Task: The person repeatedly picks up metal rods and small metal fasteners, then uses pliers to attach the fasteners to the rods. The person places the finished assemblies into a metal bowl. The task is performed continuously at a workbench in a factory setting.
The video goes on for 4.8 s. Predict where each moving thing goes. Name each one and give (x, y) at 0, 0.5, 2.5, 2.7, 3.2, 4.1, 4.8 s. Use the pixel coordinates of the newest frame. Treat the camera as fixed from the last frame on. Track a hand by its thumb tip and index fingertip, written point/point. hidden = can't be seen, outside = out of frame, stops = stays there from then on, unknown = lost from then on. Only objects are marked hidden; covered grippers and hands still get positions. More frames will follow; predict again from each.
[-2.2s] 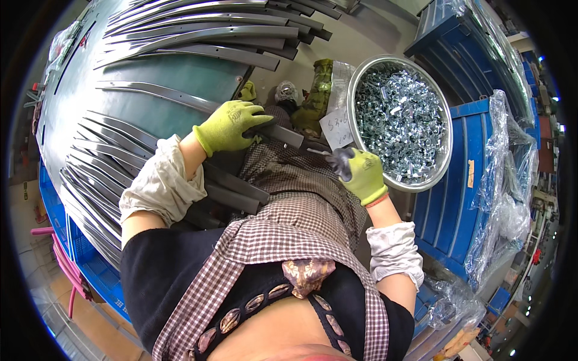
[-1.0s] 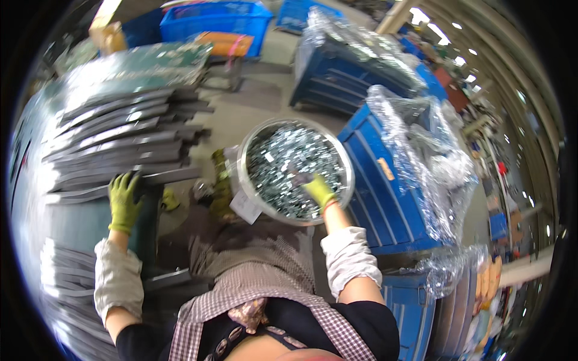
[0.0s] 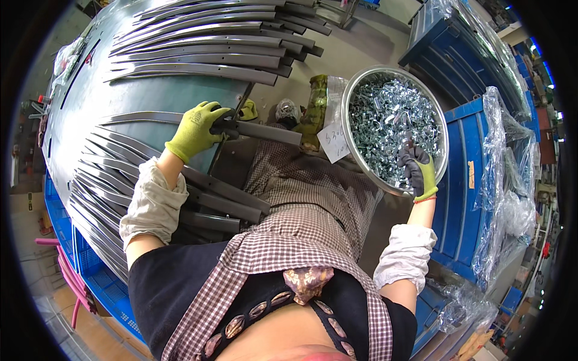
curved dark metal rod: (199, 122) (205, 121) (207, 128) (208, 128) (212, 129) (213, 126) (201, 132)
thin metal plier tool: (411, 149) (412, 162) (313, 165) (311, 168) (309, 159) (330, 172) (368, 159)
left hand: (222, 134)/(230, 111) (233, 139)/(247, 118) (259, 159)/(273, 135) (259, 161)/(274, 137) (257, 168)/(276, 147) (263, 160)/(280, 137) (262, 168)/(276, 147)
right hand: (404, 151)/(401, 151) (409, 148)/(401, 140) (308, 173)/(306, 154) (308, 173)/(304, 156) (303, 171)/(298, 155) (328, 178)/(324, 169) (358, 163)/(365, 147)

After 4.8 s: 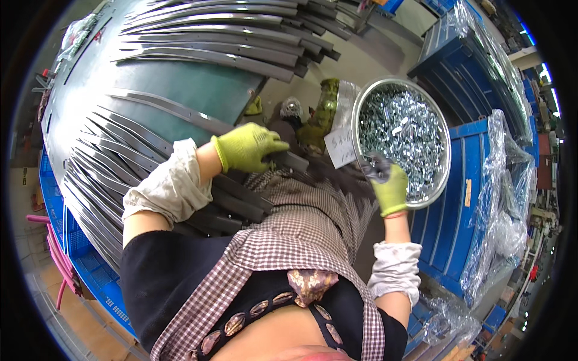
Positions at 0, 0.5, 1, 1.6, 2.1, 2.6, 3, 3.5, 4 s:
curved dark metal rod: (208, 124) (183, 163) hidden hidden hidden hidden hidden hidden hidden
curved dark metal rod: (203, 56) (203, 56) (215, 95) (213, 102) (213, 102) (219, 110) (218, 108) (217, 108) (169, 175)
thin metal plier tool: (372, 169) (393, 151) (412, 152) (311, 180) (322, 157) (310, 160) (327, 173) (322, 171) (392, 153)
left hand: (266, 167)/(282, 146) (225, 146)/(242, 124) (256, 127)/(271, 109) (280, 197)/(295, 187) (262, 148)/(283, 122) (261, 158)/(282, 137) (267, 153)/(284, 131) (264, 154)/(280, 132) (213, 206)/(228, 190)
right hand: (361, 171)/(371, 156) (384, 154)/(389, 148) (402, 152)/(400, 142) (293, 201)/(303, 162) (308, 173)/(317, 155) (300, 171)/(305, 159) (326, 182)/(324, 172) (325, 177)/(326, 176) (379, 161)/(390, 149)

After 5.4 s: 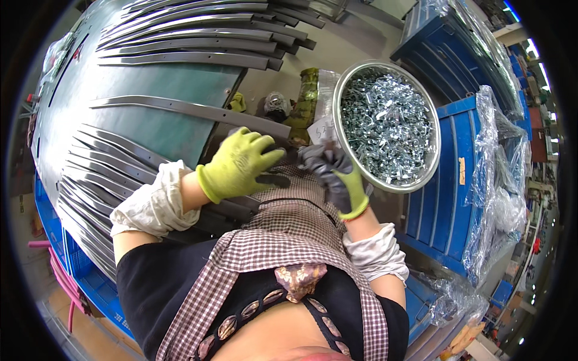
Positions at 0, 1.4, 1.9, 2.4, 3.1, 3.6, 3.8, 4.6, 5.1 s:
curved dark metal rod: (191, 108) (192, 119) (195, 117) (189, 118) (191, 119) (187, 117) (194, 118) (182, 179) hidden
curved dark metal rod: (185, 57) (185, 57) (185, 57) (185, 57) (185, 57) (185, 57) (185, 57) (172, 62) (192, 101)
thin metal plier tool: (313, 161) (298, 152) (315, 161) (308, 161) (309, 162) (299, 164) (310, 165) (394, 128) (403, 134)
left hand: (268, 183)/(277, 154) (247, 159)/(263, 131) (249, 152)/(263, 125) (247, 148)/(259, 124) (250, 150)/(259, 126) (247, 152)/(257, 131) (252, 155)/(262, 133) (218, 77)/(219, 53) (245, 127)/(248, 106)
right hand: (321, 161)/(321, 149) (295, 159)/(290, 149) (313, 169)/(313, 160) (307, 166)/(305, 159) (304, 169)/(305, 165) (291, 167)/(297, 164) (305, 168)/(311, 166) (391, 131)/(390, 121) (393, 133)/(394, 127)

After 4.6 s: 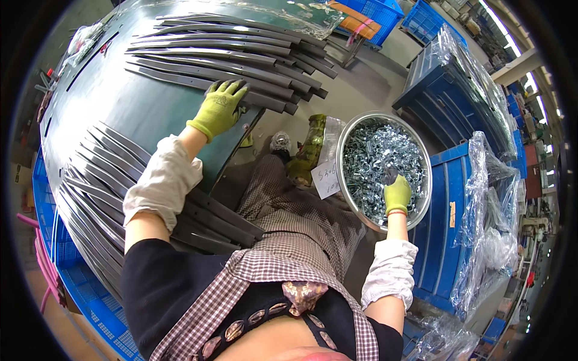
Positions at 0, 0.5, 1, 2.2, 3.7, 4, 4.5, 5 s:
curved dark metal rod: (206, 86) (219, 127) (219, 131) (219, 131) (219, 137) (217, 137) (219, 139) (200, 159)
thin metal plier tool: (391, 177) (399, 183) (393, 182) (298, 207) (317, 200) (316, 199) (313, 200) (379, 181)
left hand: (244, 110)/(248, 88) (260, 161)/(266, 142) (275, 182)/(283, 164) (265, 213)/(286, 209) (263, 181)/(279, 162) (262, 181)/(279, 163) (266, 181)/(278, 164) (258, 198)/(269, 181)
right hand: (388, 179)/(388, 170) (390, 182)/(391, 176) (385, 179)/(387, 169) (291, 224)/(288, 196) (317, 209)/(313, 200) (318, 207)/(312, 197) (310, 204)/(307, 196) (365, 180)/(375, 172)

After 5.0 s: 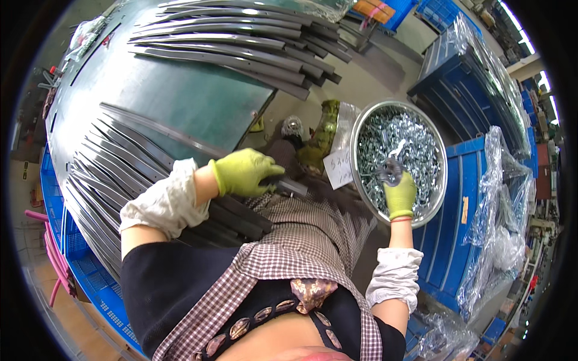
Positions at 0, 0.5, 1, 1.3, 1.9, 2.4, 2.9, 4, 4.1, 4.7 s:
curved dark metal rod: (203, 149) (160, 176) hidden hidden hidden hidden hidden hidden hidden hidden
curved dark metal rod: (219, 60) (216, 60) (219, 97) (223, 116) (227, 118) (227, 118) (227, 118) (228, 123) stops
thin metal plier tool: (392, 171) (392, 160) (394, 171) (405, 176) (310, 199) (317, 192) (323, 188) (318, 185) (318, 184) (330, 194)
left hand: (265, 189)/(277, 171) (248, 85)/(252, 67) (255, 120)/(259, 100) (267, 148)/(271, 127) (283, 196)/(296, 181) (285, 195)/(300, 187) (284, 198)/(306, 178) (269, 171)/(288, 153) stops
right hand: (377, 170)/(388, 162) (387, 166)/(392, 162) (385, 167)/(389, 169) (397, 171)/(391, 172) (298, 207)/(297, 191) (304, 200)/(306, 187) (317, 194)/(314, 185) (312, 188)/(311, 175) (312, 188)/(311, 177) (326, 202)/(325, 193)

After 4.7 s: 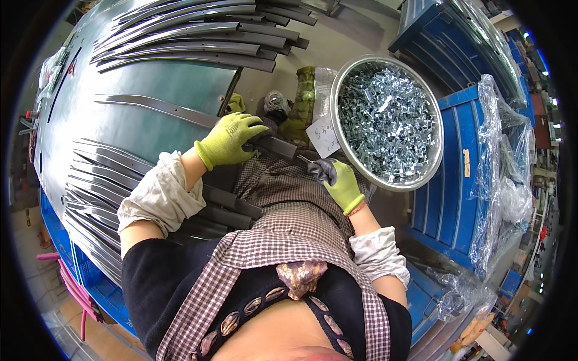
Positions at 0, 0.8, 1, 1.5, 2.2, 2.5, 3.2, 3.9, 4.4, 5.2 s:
curved dark metal rod: (197, 117) (195, 118) (201, 120) (171, 131) (169, 137) (165, 146) (155, 179) hidden hidden hidden
curved dark metal rod: hidden hidden hidden (162, 50) (162, 50) (162, 50) (162, 50) (162, 50) (186, 54) (194, 105)
thin metal plier tool: (318, 167) (303, 164) (326, 159) (440, 156) (440, 156) (440, 156) hidden hidden (384, 120) (393, 111)
left hand: (254, 153)/(266, 129) (255, 153)/(265, 132) (255, 153)/(267, 129) (242, 152)/(248, 131) (236, 164)/(246, 140) (232, 173)/(245, 151) (190, 221)/(204, 199) (273, 293)/(310, 292) (203, 59)/(202, 28) (252, 135)/(265, 110)
right hand: (316, 175)/(313, 166) (303, 168)/(305, 161) (327, 164)/(331, 159) outside outside (401, 313)/(391, 230) (390, 170)/(380, 118) (355, 128)/(355, 97) (383, 128)/(384, 120) (386, 115)/(396, 113)

